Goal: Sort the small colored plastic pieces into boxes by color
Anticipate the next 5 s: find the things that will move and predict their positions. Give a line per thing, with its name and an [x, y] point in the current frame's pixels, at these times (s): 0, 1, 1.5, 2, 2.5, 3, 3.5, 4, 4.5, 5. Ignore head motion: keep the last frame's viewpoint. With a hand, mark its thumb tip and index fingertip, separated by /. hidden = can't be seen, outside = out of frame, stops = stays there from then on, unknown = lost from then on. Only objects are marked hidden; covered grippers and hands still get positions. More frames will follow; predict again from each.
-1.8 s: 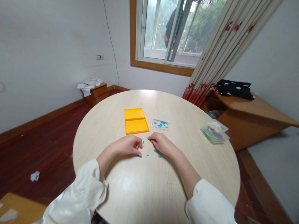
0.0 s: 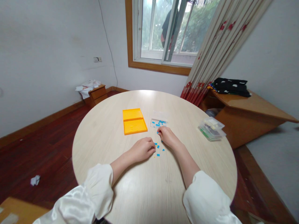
left hand: [154, 149]/[155, 151] [155, 145]/[156, 146] [154, 145]/[155, 146] [151, 145]/[153, 147] [145, 139]/[147, 141] [147, 145]/[147, 144] [136, 128]/[138, 129] [136, 129]/[136, 128] [137, 146]/[138, 146] [143, 143]/[144, 145]
right hand: [159, 133]/[157, 133] [158, 133]/[156, 134] [158, 135]/[155, 135] [157, 135]/[154, 136] [159, 126]/[159, 125] [165, 120]/[163, 118] [155, 140]/[153, 139] [155, 142]/[152, 146] [159, 124]/[159, 125] [164, 120]/[163, 120]

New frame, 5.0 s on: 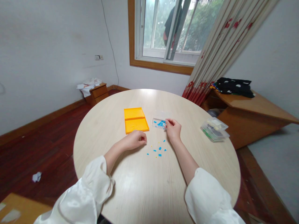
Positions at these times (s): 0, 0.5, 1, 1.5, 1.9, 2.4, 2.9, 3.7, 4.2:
left hand: [145, 143]/[146, 145] [149, 146]/[150, 145] [148, 141]/[150, 143] [132, 124]/[134, 124] [134, 125]/[135, 121] [156, 146]/[158, 148] [157, 142]/[159, 145] [146, 134]/[146, 135] [151, 148]/[148, 152]
right hand: [166, 119]/[165, 120] [168, 121]/[166, 120] [164, 124]/[160, 122] [138, 149]/[134, 147] [145, 138]/[143, 139] [170, 121]/[169, 116] [167, 126]/[163, 125] [162, 134]/[161, 135] [168, 122]/[165, 120]

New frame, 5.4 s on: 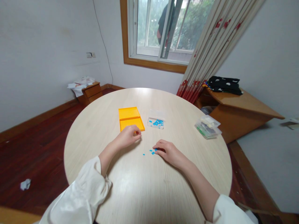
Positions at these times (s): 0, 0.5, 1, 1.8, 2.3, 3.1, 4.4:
left hand: [140, 135]/[141, 137] [130, 126]/[131, 126] [128, 124]/[130, 124] [128, 129]/[126, 135] [127, 129]/[124, 135] [118, 123]/[119, 120] [122, 121]/[126, 118]
right hand: [155, 151]/[152, 151] [158, 135]/[157, 136] [159, 128]/[156, 127] [147, 152]/[145, 155] [148, 156]/[142, 160] [163, 123]/[158, 122] [163, 124]/[160, 122]

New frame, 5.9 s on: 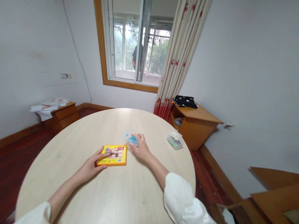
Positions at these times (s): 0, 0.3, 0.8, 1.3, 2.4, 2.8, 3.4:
yellow hinged plastic box: [113, 156] [122, 154] [139, 148] [146, 149] [155, 144] stops
clear box of blue pieces: [132, 139] [125, 153] [139, 147] [147, 147] [158, 143] stops
stack of clear boxes with green and dark pieces: [175, 141] [175, 141] [175, 141] [176, 140] [165, 139] [161, 138] [160, 139]
small clear box for pale yellow pieces: [176, 135] [176, 135] [176, 135] [176, 135] [165, 132] [161, 132] [160, 132]
left hand: [108, 164]/[110, 154] [118, 160]/[119, 145] [132, 151]/[135, 139] [143, 151]/[142, 140] [138, 144]/[138, 138] [111, 152]/[109, 160] [113, 178]/[112, 160]
right hand: [131, 144]/[132, 135] [125, 163]/[124, 149] [175, 145]/[192, 136] [174, 143]/[187, 135] unknown

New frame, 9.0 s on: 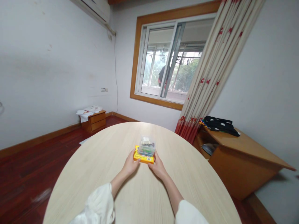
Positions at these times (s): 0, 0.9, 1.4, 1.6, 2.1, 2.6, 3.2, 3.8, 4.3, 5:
stack of clear boxes with green and dark pieces: [147, 149] [147, 142] stops
small clear box for pale yellow pieces: [146, 141] [147, 137] [147, 140] [146, 138] [143, 142] [143, 144] [145, 156] [148, 167] [149, 169] [136, 156]
bunch of pale yellow pieces: [146, 141] [147, 137] [147, 139] hidden hidden hidden [144, 158] [142, 176] [147, 177] [143, 179]
left hand: [139, 159]/[137, 149] [140, 157]/[141, 147] [137, 149]/[138, 147] [139, 141]/[139, 138] [140, 136]/[148, 138] [138, 137]/[146, 138] [142, 147]/[149, 148] [143, 168]/[148, 161] [144, 177]/[150, 165] [128, 149]/[135, 151]

